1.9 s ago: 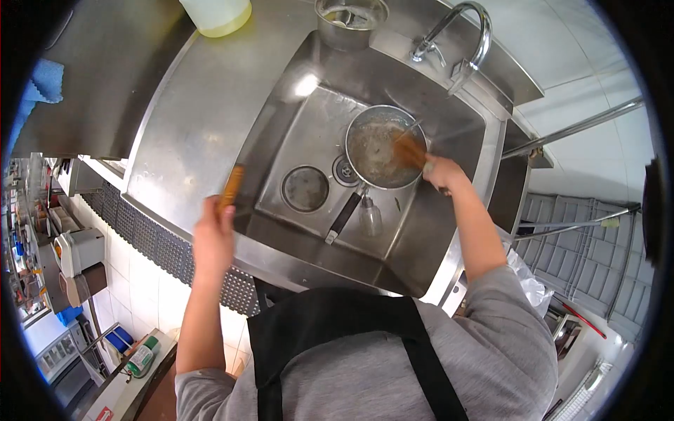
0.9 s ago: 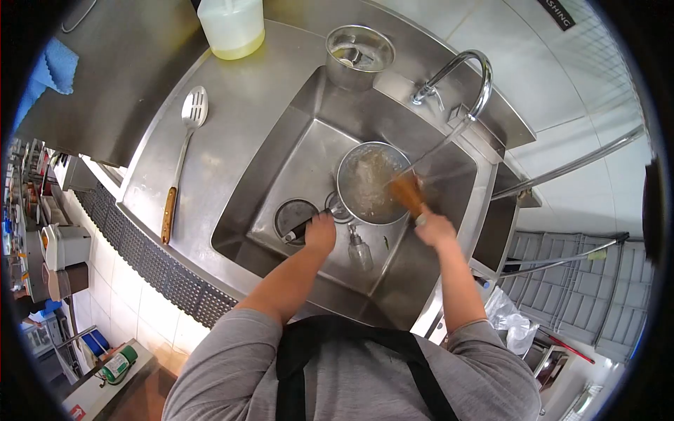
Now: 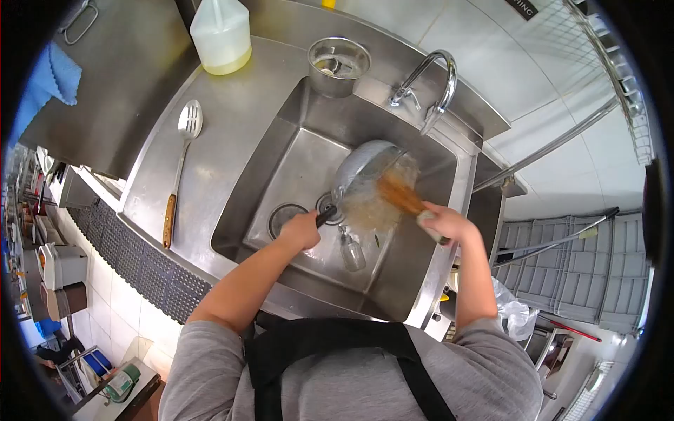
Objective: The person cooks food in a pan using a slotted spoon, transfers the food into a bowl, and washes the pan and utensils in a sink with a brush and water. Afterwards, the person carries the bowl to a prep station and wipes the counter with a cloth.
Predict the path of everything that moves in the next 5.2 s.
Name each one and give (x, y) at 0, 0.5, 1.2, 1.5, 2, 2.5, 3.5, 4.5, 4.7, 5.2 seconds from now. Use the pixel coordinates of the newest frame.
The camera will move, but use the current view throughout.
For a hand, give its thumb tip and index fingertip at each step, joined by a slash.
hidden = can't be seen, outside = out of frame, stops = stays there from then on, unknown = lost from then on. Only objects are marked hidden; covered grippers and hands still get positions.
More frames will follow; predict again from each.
grey frying pan with black handle: (368, 174) (392, 173) (369, 195) (375, 190) (407, 187) (358, 204) (197, 177) (67, 336) (71, 346) (58, 331)
slotted spoon with wooden handle: (179, 171) (179, 171) (179, 171) (179, 171) (179, 171) (179, 171) (179, 171) (167, 177) (170, 174) (110, 250)
bamboo wok brush: (411, 204) (427, 233) (372, 193) (385, 231) hidden hidden hidden hidden hidden hidden
chrome faucet lever: (413, 99) (413, 99) (413, 99) (413, 99) (413, 99) (413, 99) (406, 101) (322, 160) hidden hidden
left hand: (312, 235)/(314, 222) (312, 227)/(315, 209) (319, 253)/(318, 246) (323, 246)/(321, 238) (328, 248)/(332, 231) (235, 262)/(243, 242) (246, 326)/(234, 315) (144, 381)/(137, 378) (139, 388)/(133, 385) (109, 364)/(107, 364)
right hand: (425, 224)/(427, 203) (436, 259)/(442, 235) (393, 216)/(381, 195) (406, 246)/(399, 226) unknown

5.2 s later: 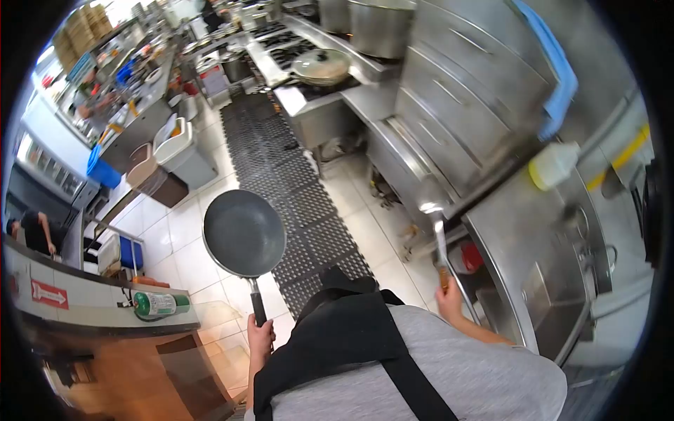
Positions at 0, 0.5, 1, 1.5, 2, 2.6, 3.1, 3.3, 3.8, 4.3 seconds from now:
grey frying pan with black handle: (244, 234) (172, 163) (196, 90) (228, 54) (217, 75) (231, 74) (253, 74) (255, 75) hidden hidden
slotted spoon with wooden handle: (439, 234) (199, 165) (207, 97) (235, 60) (223, 80) (237, 78) (255, 39) (261, 14) outside hidden
left hand: (271, 320)/(263, 317) (199, 226)/(195, 225) (188, 135)/(188, 134) (209, 85)/(213, 86) (205, 95)/(206, 96) (224, 87)/(225, 88) (249, 77)/(251, 79) (255, 74)/(257, 75) (246, 79)/(248, 82) (209, 101)/(208, 103)
right hand: (437, 285)/(442, 276) (229, 173)/(230, 174) (213, 112)/(220, 108) (233, 71)/(234, 74) (225, 83)/(226, 84) (233, 76)/(234, 76) (245, 43)/(247, 43) (252, 20)/(256, 20) outside (230, 42)/(230, 43)

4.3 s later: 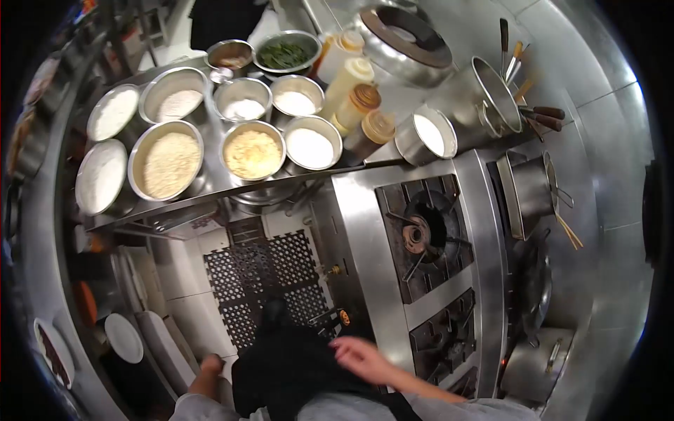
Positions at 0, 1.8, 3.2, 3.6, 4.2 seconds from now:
left hand: (223, 362)/(220, 362) outside unknown

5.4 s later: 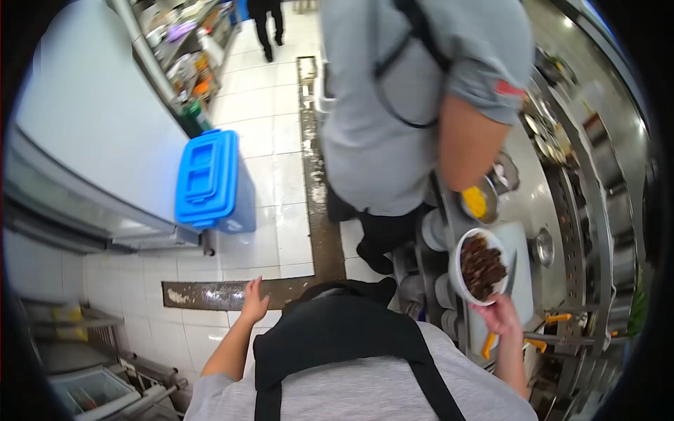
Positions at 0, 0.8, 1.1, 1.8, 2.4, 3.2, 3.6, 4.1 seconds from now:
white bowl of dark cooked food: (480, 266) (225, 102) (249, 83) (297, 46) (274, 8) outside outside outside
left hand: (266, 299)/(258, 278) (90, 127)/(80, 112) (91, 125)/(77, 117) (218, 73)/(215, 72) (200, 16)/(198, 11) (207, 15)/(201, 13) (208, 15)/(202, 14) (217, 2)/(208, 0)
right hand: (491, 295)/(478, 289) (232, 108)/(231, 103) (252, 87)/(252, 85) (296, 41)/(297, 43) (271, 5)/(270, 8) outside outside outside/(198, 1)

